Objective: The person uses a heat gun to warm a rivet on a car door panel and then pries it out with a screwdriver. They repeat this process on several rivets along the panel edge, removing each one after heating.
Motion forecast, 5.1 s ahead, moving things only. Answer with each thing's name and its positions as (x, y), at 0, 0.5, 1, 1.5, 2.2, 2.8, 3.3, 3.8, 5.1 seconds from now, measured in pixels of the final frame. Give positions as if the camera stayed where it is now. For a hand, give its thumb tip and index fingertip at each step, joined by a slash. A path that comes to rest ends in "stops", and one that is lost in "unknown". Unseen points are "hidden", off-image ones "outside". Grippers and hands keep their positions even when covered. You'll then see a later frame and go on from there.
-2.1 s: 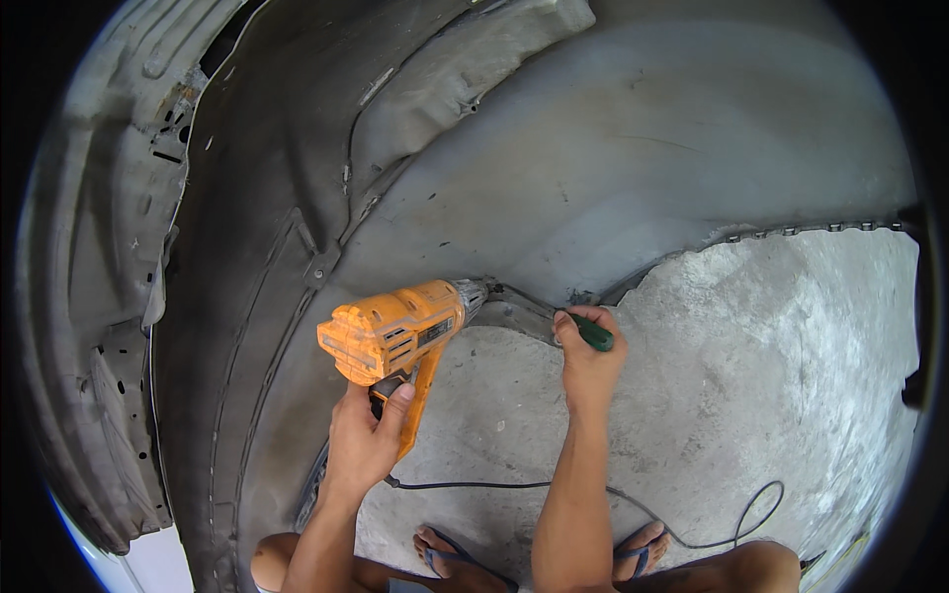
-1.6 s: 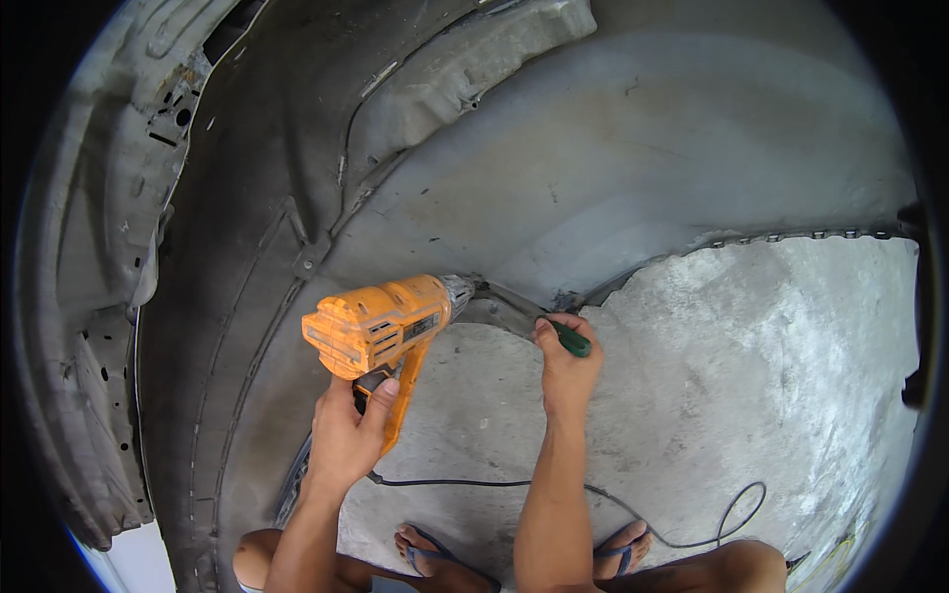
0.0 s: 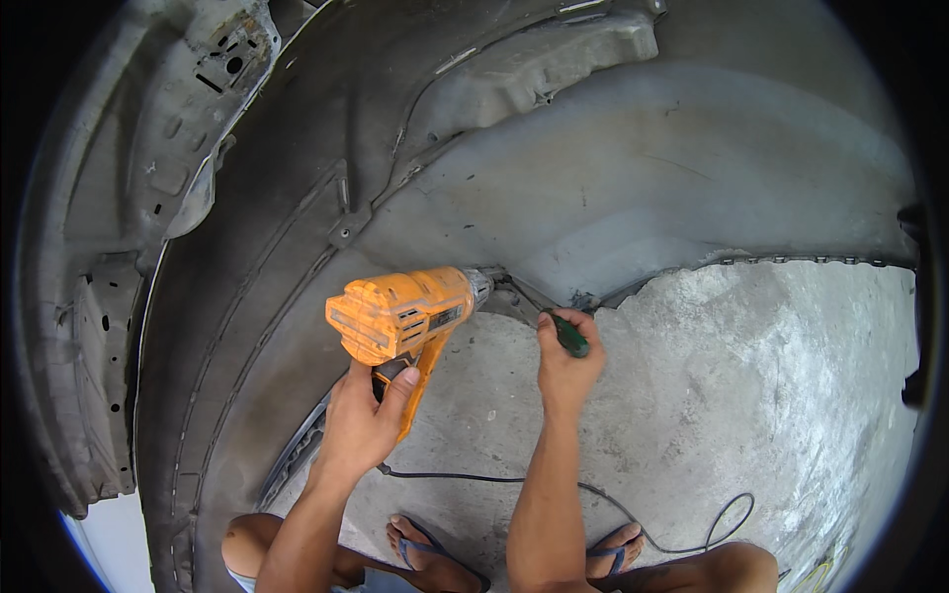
orange heat gun: (414, 320) (408, 321) (403, 318) (405, 317) (401, 316) (402, 316) (403, 317) (405, 315) (407, 354)
green-handled screwdriver: (553, 320) (549, 320) (546, 321) (545, 315) (542, 309) (536, 311) (534, 309) (531, 317) (555, 327)
left hand: (408, 372)/(384, 354) (407, 372)/(382, 355) (404, 369)/(381, 356) (407, 367)/(383, 353) (404, 365)/(382, 352) (404, 365)/(382, 351) (406, 365)/(384, 351) (408, 366)/(384, 352) (396, 415)/(388, 391)
right hand: (543, 318)/(552, 320) (543, 321)/(551, 324) (536, 318)/(545, 321) (531, 314)/(542, 315) (529, 310)/(541, 311) (526, 309)/(541, 312) (521, 310)/(536, 310) (523, 318)/(538, 317) (545, 324)/(553, 324)

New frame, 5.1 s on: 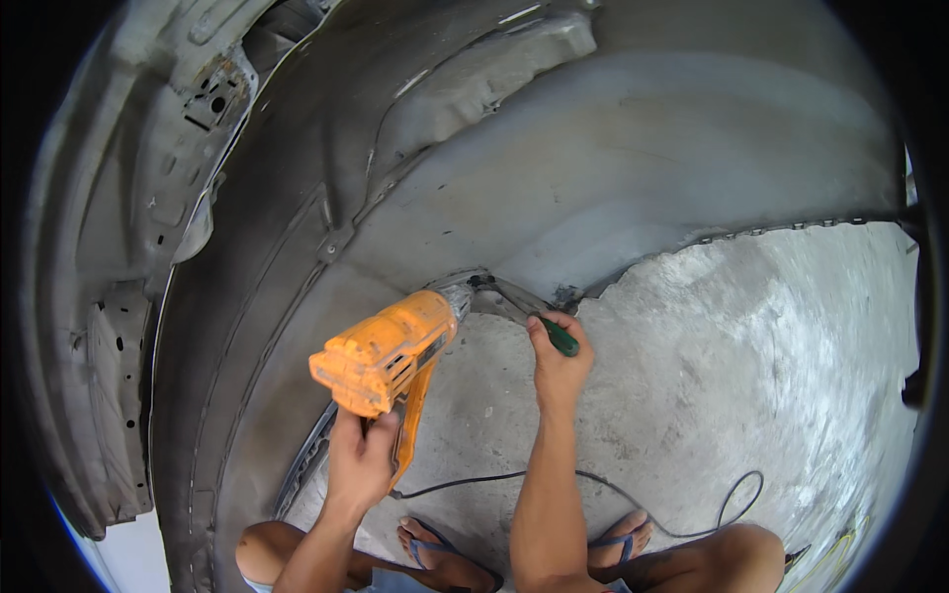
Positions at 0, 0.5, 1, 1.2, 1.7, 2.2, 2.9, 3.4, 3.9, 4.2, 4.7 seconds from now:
orange heat gun: (397, 356) (439, 412) (401, 425) (422, 430) (423, 409) (434, 414) (437, 416) (410, 391) (406, 382) (398, 369) (401, 369)
green-handled screwdriver: (540, 320) (554, 324) (541, 309) (558, 307) (552, 310) (545, 310) (546, 307) (544, 321) (542, 308) stops
left hand: (391, 412)/(383, 392) (416, 483)/(414, 437) (393, 522)/(400, 449) (425, 491)/(404, 449) (427, 465)/(407, 437) (437, 469)/(408, 434) (438, 471)/(407, 433) (421, 452)/(399, 418) (417, 440)/(396, 409) (389, 442)/(394, 404) (384, 441)/(396, 402)
right hand: (529, 318)/(538, 318) (555, 324)/(561, 322) (540, 312)/(549, 310) (549, 307)/(556, 306) (540, 309)/(548, 310) (538, 310)/(546, 311) (545, 310)/(553, 312) (538, 320)/(546, 322) (541, 307)/(550, 309) stops

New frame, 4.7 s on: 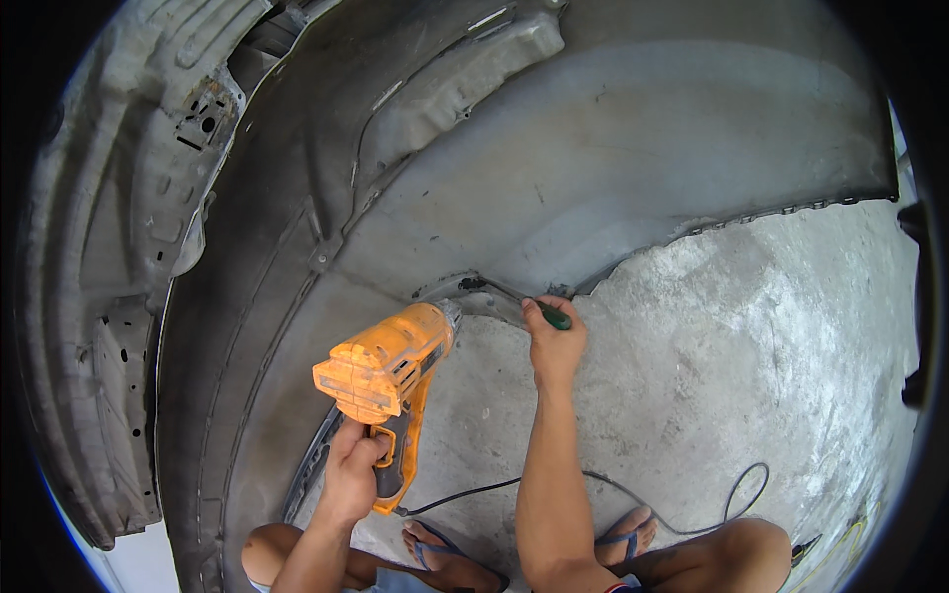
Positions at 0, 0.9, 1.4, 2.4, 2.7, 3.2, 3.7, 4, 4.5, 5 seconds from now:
orange heat gun: (394, 372) (453, 335) (468, 348) (492, 341) (487, 335) (495, 332) (500, 316) stops
green-handled screwdriver: (532, 304) (672, 325) (662, 329) (601, 345) (594, 337) (596, 336) (598, 335) (609, 328) (601, 330) (602, 333)
left hand: (379, 443)/(391, 405) (415, 388)/(444, 365) (485, 400)/(478, 370) (505, 390)/(501, 368) (504, 382)/(501, 364) (512, 374)/(509, 361) (516, 357)/(510, 344) stops
right hand: (535, 300)/(539, 305) (687, 324)/(686, 330) (673, 322)/(674, 329) (603, 342)/(605, 342) (593, 338)/(597, 336) (592, 334)/(598, 333) (597, 335)/(605, 333) (606, 328)/(613, 328) (598, 334)/(604, 328) (599, 332)/(604, 333)

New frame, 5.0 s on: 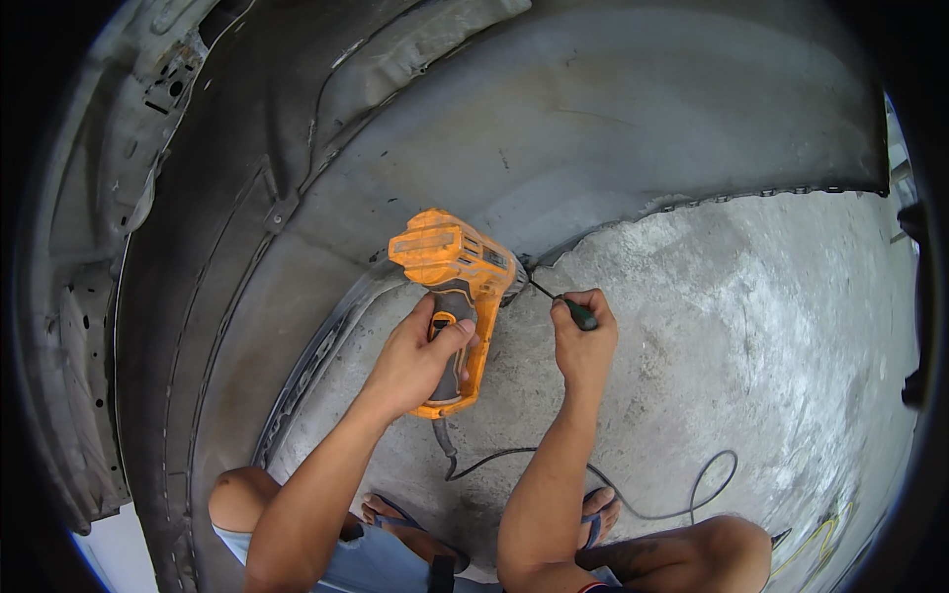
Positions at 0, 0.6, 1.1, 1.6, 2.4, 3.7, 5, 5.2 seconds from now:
right hand: (560, 303)/(567, 305) (560, 301)/(567, 303) (562, 303)/(568, 307) (559, 306)/(568, 307) (561, 306)/(568, 306) (582, 313)/(584, 308) (570, 305)/(573, 302) (572, 304)/(575, 302)

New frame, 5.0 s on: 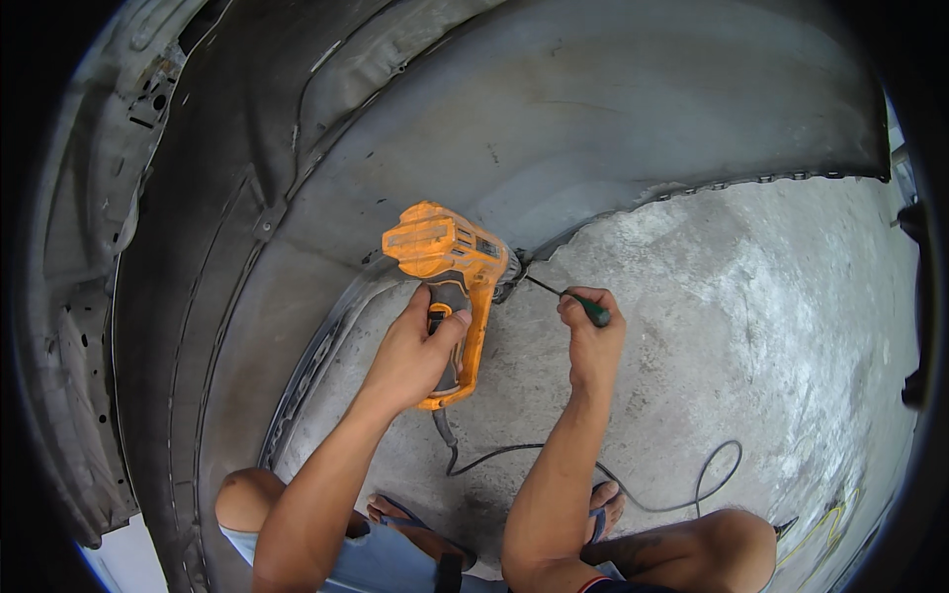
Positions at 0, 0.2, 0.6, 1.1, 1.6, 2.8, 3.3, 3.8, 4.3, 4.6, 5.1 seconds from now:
orange heat gun: (451, 270) (458, 267) (456, 259) (450, 249) (452, 248) (453, 248) (451, 247) (449, 247) (447, 249) stops
left hand: (464, 315)/(451, 307) (467, 316)/(451, 302) (462, 308)/(454, 301) (458, 292)/(455, 289) (460, 290)/(457, 289) (459, 293)/(451, 291) (458, 292)/(450, 289) (454, 289)/(446, 284) (453, 291)/(446, 288) (454, 292)/(442, 287) (449, 297)/(441, 291)

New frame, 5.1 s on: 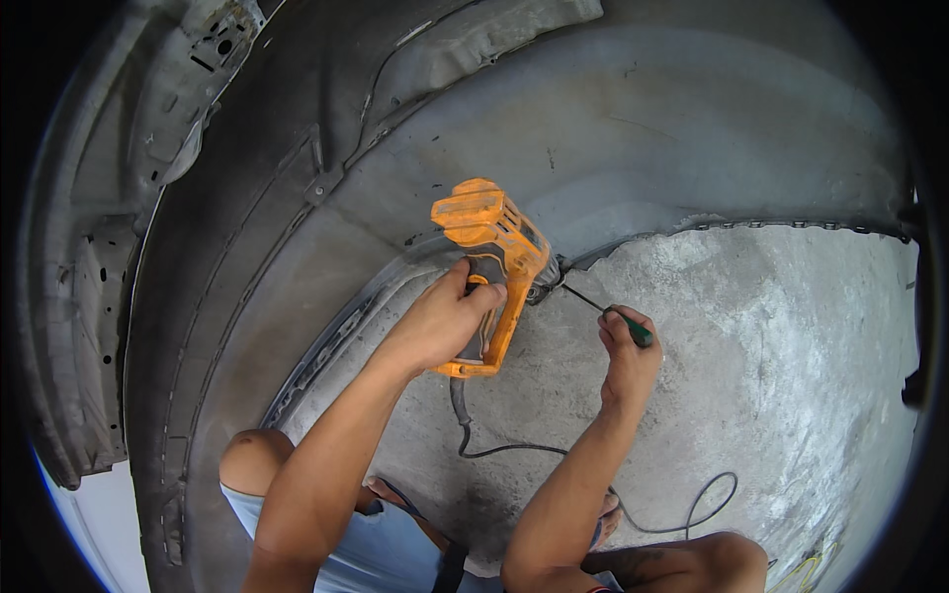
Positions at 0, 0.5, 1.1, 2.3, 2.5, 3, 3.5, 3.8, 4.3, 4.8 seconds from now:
green-handled screwdriver: (611, 314) (609, 313) (610, 312) (606, 312) (597, 310) (588, 309) (589, 311) (586, 316) stops
left hand: (492, 290)/(482, 283) (496, 287)/(488, 283) (491, 287)/(483, 284) (476, 276)/(484, 275) stops
right hand: (614, 314)/(617, 310) (612, 312)/(615, 307) (612, 310)/(614, 306) (609, 310)/(612, 309) (597, 307)/(601, 306) (589, 309)/(595, 308) (587, 310)/(592, 309) (582, 315)/(590, 313) stops

